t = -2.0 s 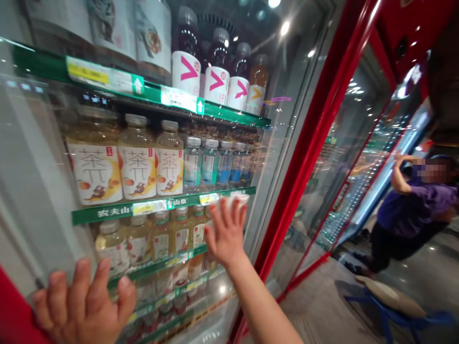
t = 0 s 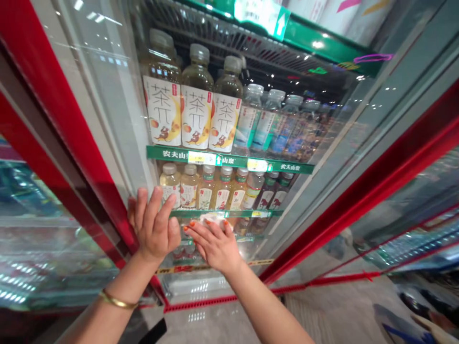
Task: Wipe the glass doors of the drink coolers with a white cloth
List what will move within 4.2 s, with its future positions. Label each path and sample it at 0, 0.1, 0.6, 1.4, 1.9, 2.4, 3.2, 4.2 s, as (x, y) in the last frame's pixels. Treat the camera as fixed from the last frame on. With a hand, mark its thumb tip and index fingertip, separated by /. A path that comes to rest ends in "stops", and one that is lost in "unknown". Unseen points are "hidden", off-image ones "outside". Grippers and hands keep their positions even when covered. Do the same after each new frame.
white cloth: (212, 222) (250, 190) (306, 186) (195, 184) (162, 229) (271, 196) (280, 239) (279, 240)
left hand: (174, 219)/(173, 199) (173, 217)/(173, 199) (175, 225)/(170, 214) (175, 226)/(170, 216) (166, 282)/(179, 264) (157, 212)/(141, 195) (175, 209)/(168, 190) (175, 214)/(167, 194)
right hand: (207, 236)/(195, 221) (221, 210)/(215, 190) (262, 200)/(269, 179) (197, 206)/(165, 189) (175, 236)/(152, 232) (235, 214)/(237, 194) (263, 237)/(291, 235) (254, 230)/(278, 225)

